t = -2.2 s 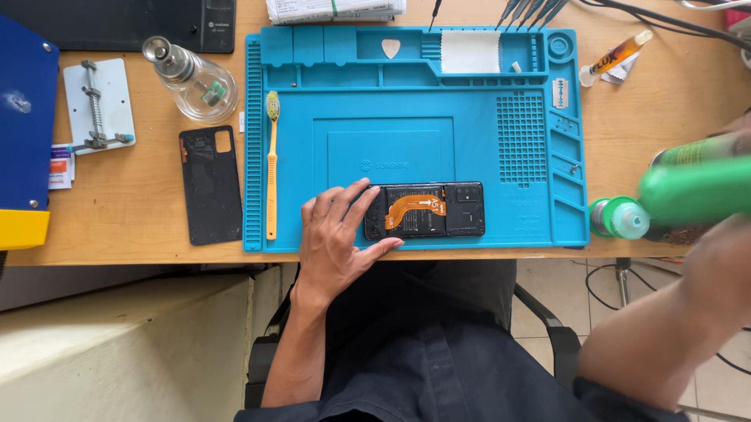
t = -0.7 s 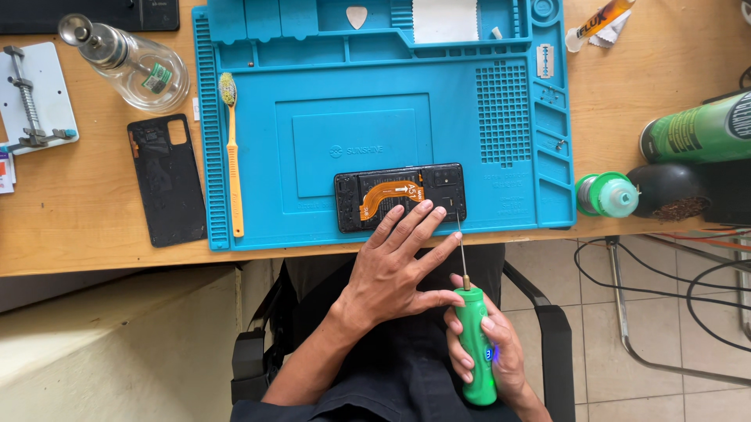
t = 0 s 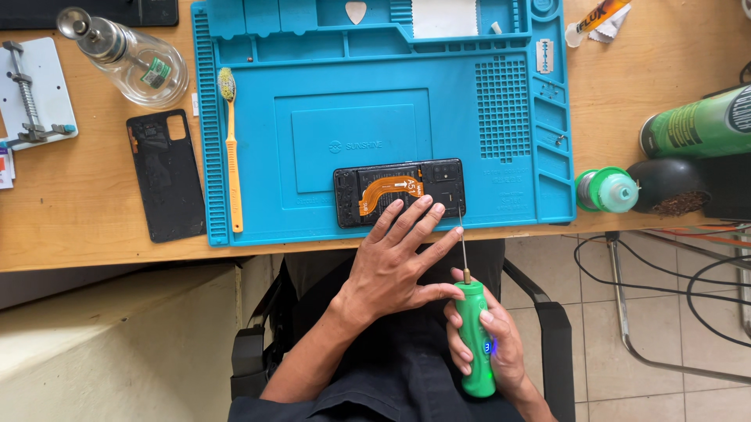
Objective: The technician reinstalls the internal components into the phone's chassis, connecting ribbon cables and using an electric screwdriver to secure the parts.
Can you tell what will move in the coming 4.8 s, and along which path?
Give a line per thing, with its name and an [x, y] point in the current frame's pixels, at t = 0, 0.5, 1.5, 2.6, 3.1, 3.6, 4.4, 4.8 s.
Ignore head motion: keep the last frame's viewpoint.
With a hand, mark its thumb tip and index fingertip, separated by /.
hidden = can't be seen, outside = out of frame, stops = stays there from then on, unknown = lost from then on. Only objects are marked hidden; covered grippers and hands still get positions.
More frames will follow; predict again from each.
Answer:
green electric screwdriver tool: [473, 328] [473, 328] [474, 323] [472, 312] stops
left hand: [468, 295]/[463, 230] [468, 295]/[464, 231] [466, 290]/[460, 226] [464, 281]/[459, 224] stops
right hand: [479, 312]/[453, 273] [479, 312]/[454, 272] [483, 309]/[453, 268] [476, 343]/[469, 252] [475, 343]/[469, 252] [474, 341]/[468, 250] [474, 339]/[469, 247] [489, 319]/[465, 247]

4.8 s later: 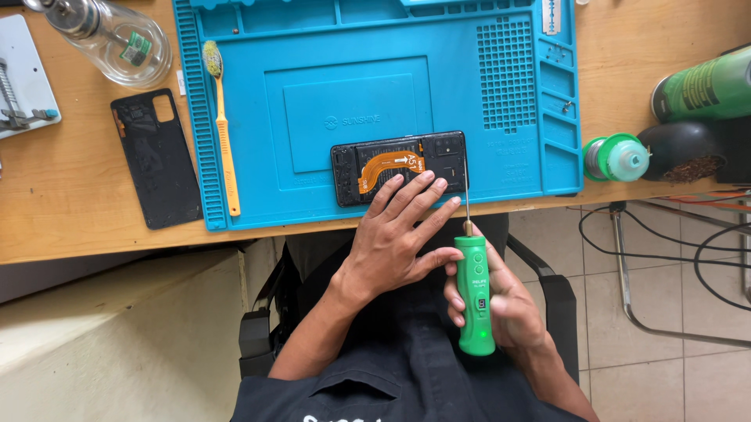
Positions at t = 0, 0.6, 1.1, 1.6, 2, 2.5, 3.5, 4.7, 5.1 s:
green electric screwdriver tool: [473, 285] [477, 298] [477, 300] [479, 301] [479, 296] [478, 290] [478, 286] [483, 299] [478, 300]
left hand: [465, 255]/[459, 200] [473, 274]/[462, 199] [474, 276]/[461, 195] [476, 277]/[465, 195] [475, 271]/[463, 193] [473, 266]/[461, 192] [474, 261]/[462, 192] [412, 194]/[432, 187] [405, 192]/[410, 198]
right hand: [492, 295]/[467, 223] [481, 285]/[462, 240] [482, 287]/[459, 243] [484, 286]/[462, 244] [484, 281]/[461, 240] [482, 274]/[459, 234] [482, 270]/[459, 233] [483, 300]/[458, 248] [474, 304]/[449, 250]

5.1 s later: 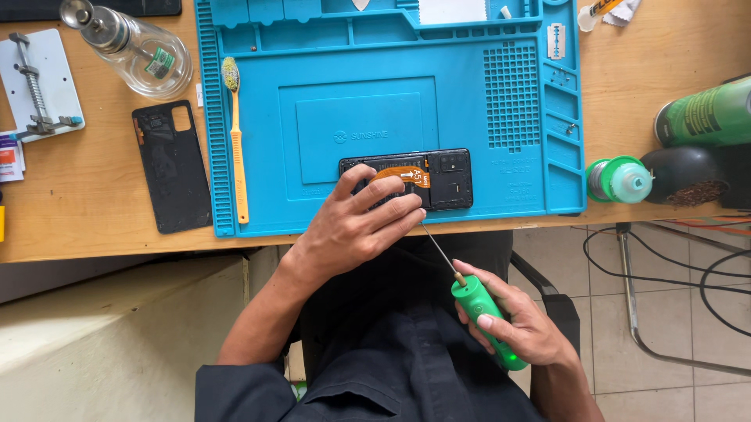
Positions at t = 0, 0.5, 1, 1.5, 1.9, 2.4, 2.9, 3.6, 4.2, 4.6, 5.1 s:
green electric screwdriver tool: [483, 315] [484, 311] [480, 308] [488, 308] [487, 302] [488, 302] [486, 301] [496, 299] [487, 302] [489, 312] [484, 310]
left hand: [414, 205]/[419, 212] [419, 204]/[416, 210] [412, 200]/[412, 201] [246, 187]/[252, 195] [223, 196]/[224, 189] [218, 207]/[212, 204] [224, 230]/[225, 218] [267, 198]/[260, 186] [412, 256]/[404, 223] [478, 274]/[467, 213] [474, 274]/[468, 214]
right hand: [479, 318]/[455, 264] [475, 312]/[458, 261] [472, 310]/[454, 258] [485, 306]/[469, 259] [484, 299]/[467, 253] [485, 299]/[470, 251] [483, 297]/[468, 250] [493, 292]/[479, 245] [491, 289]/[468, 248] [495, 292]/[465, 256] [491, 292]/[459, 256]

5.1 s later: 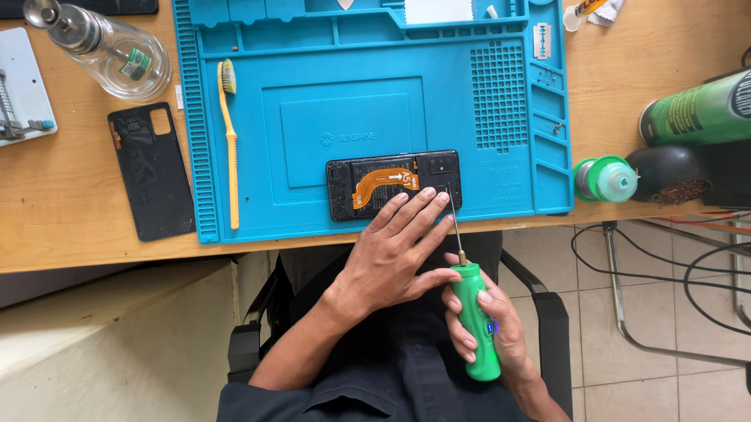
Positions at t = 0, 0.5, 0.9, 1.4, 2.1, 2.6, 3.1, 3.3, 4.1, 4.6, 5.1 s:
green electric screwdriver tool: [473, 312] [473, 309] [475, 309] [477, 309] [476, 309] [475, 306] [480, 326] [477, 325] [475, 325] [475, 325] [463, 314]
left hand: [463, 276]/[456, 216] [465, 274]/[456, 217] [468, 274]/[458, 218] [468, 273]/[459, 217] [468, 272]/[458, 217] [468, 267]/[459, 217] [472, 294]/[456, 217] [471, 297]/[456, 216] [467, 291]/[454, 216] [467, 291]/[454, 217] [465, 285]/[456, 216]
right hand: [480, 293]/[448, 258] [481, 291]/[452, 255] [483, 290]/[452, 256] [484, 287]/[451, 256] [484, 288]/[452, 257] [483, 285]/[453, 255] [486, 314]/[457, 270] [479, 315]/[455, 269] [478, 311]/[451, 270] [480, 310]/[451, 270] [467, 307]/[449, 264]

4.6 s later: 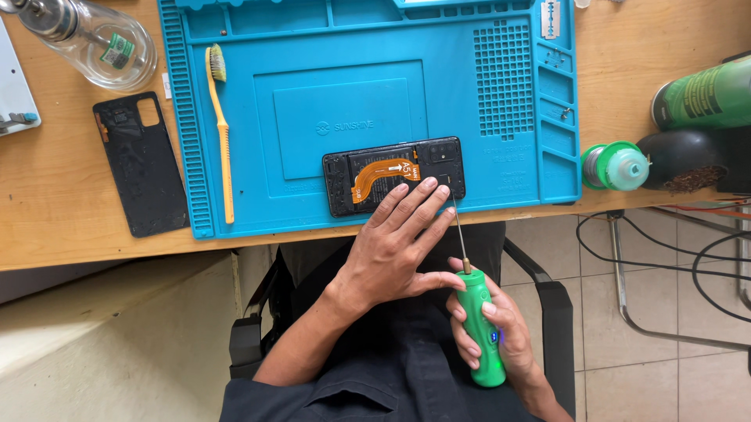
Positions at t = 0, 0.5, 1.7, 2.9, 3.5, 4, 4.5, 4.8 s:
green electric screwdriver tool: [478, 319] [465, 307] [464, 309] [474, 308] [479, 305] [482, 300] stops
left hand: [470, 286]/[456, 209] [468, 280]/[457, 208] [467, 281]/[460, 207] [473, 276]/[463, 201] [478, 267]/[459, 199] [481, 260]/[460, 190] stops
right hand: [482, 305]/[453, 262] [469, 300]/[451, 256] [465, 302]/[453, 254] [477, 297]/[458, 252] [482, 288]/[457, 247] [487, 281]/[458, 241] stops

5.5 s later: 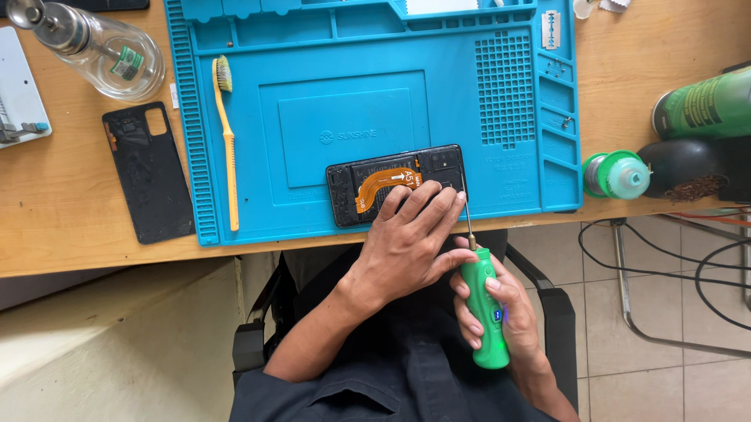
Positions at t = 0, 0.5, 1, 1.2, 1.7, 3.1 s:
green electric screwdriver tool: [482, 299] [483, 294] [501, 289] [501, 297] [474, 322] [470, 313]
opened black phone with orange ribbon cable: [395, 185] [396, 186] [396, 186] [396, 187] [362, 174] [362, 174]
left hand: [482, 258]/[461, 196] [477, 248]/[461, 193] [485, 226]/[437, 154] [475, 207]/[435, 147] [417, 227]/[429, 201] [417, 230]/[431, 196]
right hand: [486, 280]/[458, 242] [487, 273]/[456, 241] [508, 275]/[479, 238] [506, 284]/[471, 247] [471, 311]/[439, 278] [466, 294]/[436, 265]

